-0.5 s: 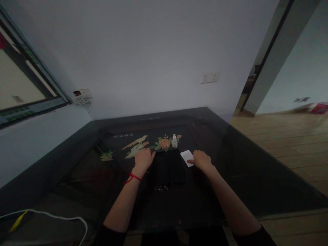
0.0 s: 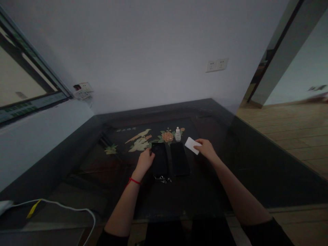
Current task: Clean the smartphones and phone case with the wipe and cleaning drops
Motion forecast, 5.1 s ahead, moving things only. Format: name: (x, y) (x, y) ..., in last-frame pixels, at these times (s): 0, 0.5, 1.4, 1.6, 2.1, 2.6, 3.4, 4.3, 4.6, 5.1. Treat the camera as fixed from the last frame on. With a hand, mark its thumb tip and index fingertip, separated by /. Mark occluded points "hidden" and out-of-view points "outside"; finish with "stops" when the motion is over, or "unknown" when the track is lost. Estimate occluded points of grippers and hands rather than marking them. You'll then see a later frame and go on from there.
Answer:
white folded wipe: (193, 146) (198, 134) (178, 148) (175, 157) (179, 153) (180, 153) (178, 152) (176, 152) (175, 152) (177, 150)
black phone case with charm: (160, 160) (165, 160) (176, 169) (176, 170) (175, 172) (173, 167) (173, 167) (176, 170) (175, 169) (173, 165)
left hand: (152, 154)/(153, 150) (161, 153)/(168, 151) (171, 155)/(185, 162) (171, 157)/(180, 161) (171, 157)/(186, 164) (170, 155)/(176, 153) (170, 155)/(174, 152) (173, 160)/(180, 158) (172, 158)/(178, 158) (168, 152)/(178, 153)
right hand: (195, 147)/(194, 143) (199, 136)/(200, 134) (183, 150)/(179, 148) (178, 159)/(173, 158) (186, 152)/(178, 152) (185, 156)/(178, 155) (183, 154)/(174, 152) (179, 155)/(172, 150) (179, 155)/(171, 153) (182, 157)/(173, 155)

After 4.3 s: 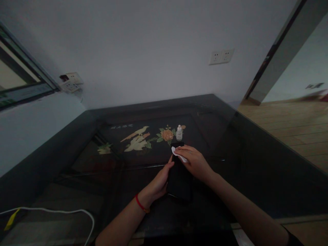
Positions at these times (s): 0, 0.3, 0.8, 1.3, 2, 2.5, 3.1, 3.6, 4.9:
white folded wipe: (178, 154) (178, 154) (181, 153) (182, 150) (179, 159) (179, 162) (174, 165) (175, 182) (175, 163)
black phone case with charm: (179, 175) (178, 174) (176, 170) (177, 171) (168, 159) (169, 159) (174, 163) (170, 160) (173, 162)
left hand: (175, 163)/(182, 160) (173, 160)/(180, 159) (169, 154)/(180, 155) (171, 156)/(181, 156) (162, 151)/(166, 147) (160, 152)/(174, 152) (164, 154)/(178, 158) (160, 151)/(177, 153) (163, 153)/(176, 156)
right hand: (182, 156)/(174, 151) (182, 157)/(173, 154) (186, 159)/(175, 158) (189, 153)/(178, 150) (185, 159)/(175, 157) (184, 164)/(174, 162) (179, 168)/(165, 164) (175, 184)/(166, 186) (181, 166)/(167, 162)

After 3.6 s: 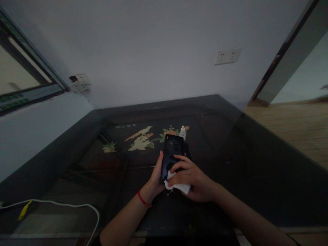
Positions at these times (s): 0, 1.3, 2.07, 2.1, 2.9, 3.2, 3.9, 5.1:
white folded wipe: (177, 183) (177, 164) (177, 173) (179, 168) (181, 165) (170, 175) (190, 143) (166, 169)
black phone case with charm: (173, 161) (175, 163) (170, 158) (171, 158) (174, 164) (177, 164) (182, 172) (160, 154)
left hand: (163, 152)/(180, 155) (166, 154)/(179, 157) (162, 152)/(176, 155) (162, 152)/(175, 155) (166, 154)/(178, 158) (169, 157)/(179, 162) (176, 161)/(190, 166) (154, 151)/(166, 146)
right hand: (177, 186)/(168, 187) (183, 167)/(170, 163) (182, 178)/(169, 177) (183, 175)/(170, 173) (184, 171)/(172, 165) (174, 178)/(164, 177) (193, 148)/(184, 143) (175, 176)/(164, 168)

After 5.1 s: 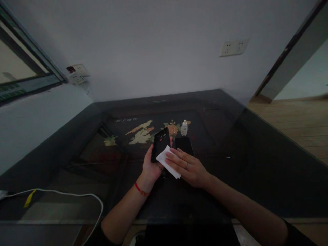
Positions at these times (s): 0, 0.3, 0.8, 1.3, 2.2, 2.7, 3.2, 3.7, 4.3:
white folded wipe: (169, 161) (162, 168) (165, 167) (181, 150) (200, 135) (190, 138) (183, 143) (170, 160) (180, 154)
black phone case with charm: (161, 147) (166, 152) (167, 149) (172, 149) (173, 152) (177, 157) (180, 164) (174, 155) (172, 154)
left hand: (156, 144)/(167, 140) (158, 145)/(174, 145) (162, 145)/(172, 148) (171, 147)/(174, 147) (167, 145)/(176, 141) (166, 145)/(185, 149) (172, 148)/(187, 150) (160, 144)/(179, 146) (157, 143)/(174, 140)
right hand: (177, 169)/(166, 161) (170, 174)/(159, 168) (169, 170)/(160, 166) (184, 155)/(174, 146) (199, 140)/(193, 131) (196, 145)/(187, 135) (189, 151)/(178, 143) (176, 165)/(164, 161) (183, 163)/(176, 156)

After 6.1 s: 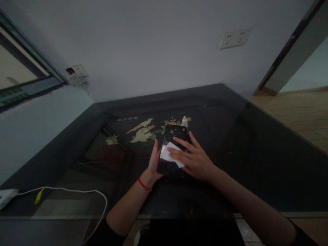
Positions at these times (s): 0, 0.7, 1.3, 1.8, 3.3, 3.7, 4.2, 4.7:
white folded wipe: (172, 154) (171, 174) (186, 136) (167, 160) (176, 143) (184, 135) (187, 134) (194, 129)
black phone case with charm: (172, 151) (166, 147) (177, 158) (176, 153) hidden (175, 157) (172, 153) (164, 148)
left hand: (159, 141)/(178, 140) (157, 138)/(174, 136) (167, 145)/(185, 148) (157, 142)/(178, 144) unknown
right hand: (178, 166)/(167, 162) (178, 188)/(167, 176) (192, 145)/(182, 133) (173, 168)/(160, 160) (185, 151)/(173, 142) (191, 143)/(182, 132) (192, 137)/(184, 132) (198, 130)/(192, 130)

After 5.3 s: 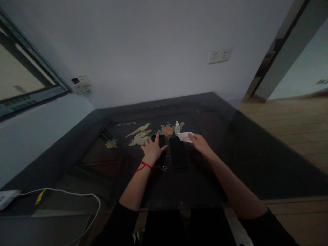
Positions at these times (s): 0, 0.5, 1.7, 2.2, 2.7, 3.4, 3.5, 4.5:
white folded wipe: (186, 137) (183, 139) (168, 153) (165, 157) (181, 133) (173, 149) (175, 144) (177, 138)
black smartphone: (179, 152) (179, 152) (174, 145) (172, 143) (173, 147) (165, 141) (166, 142) (170, 144)
left hand: (167, 143)/(157, 132) (168, 144)/(169, 143) (162, 139)/(172, 136) (158, 138)/(169, 133) (162, 138)/(170, 132) (155, 137)/(163, 132) (156, 137)/(164, 132) (160, 137)/(166, 131)
right hand: (187, 134)/(185, 138) (186, 137)/(183, 138) (174, 157)/(162, 152) (172, 164)/(158, 159) (185, 141)/(175, 133) (178, 160)/(168, 152) (180, 154)/(170, 146) (181, 148)/(174, 139)

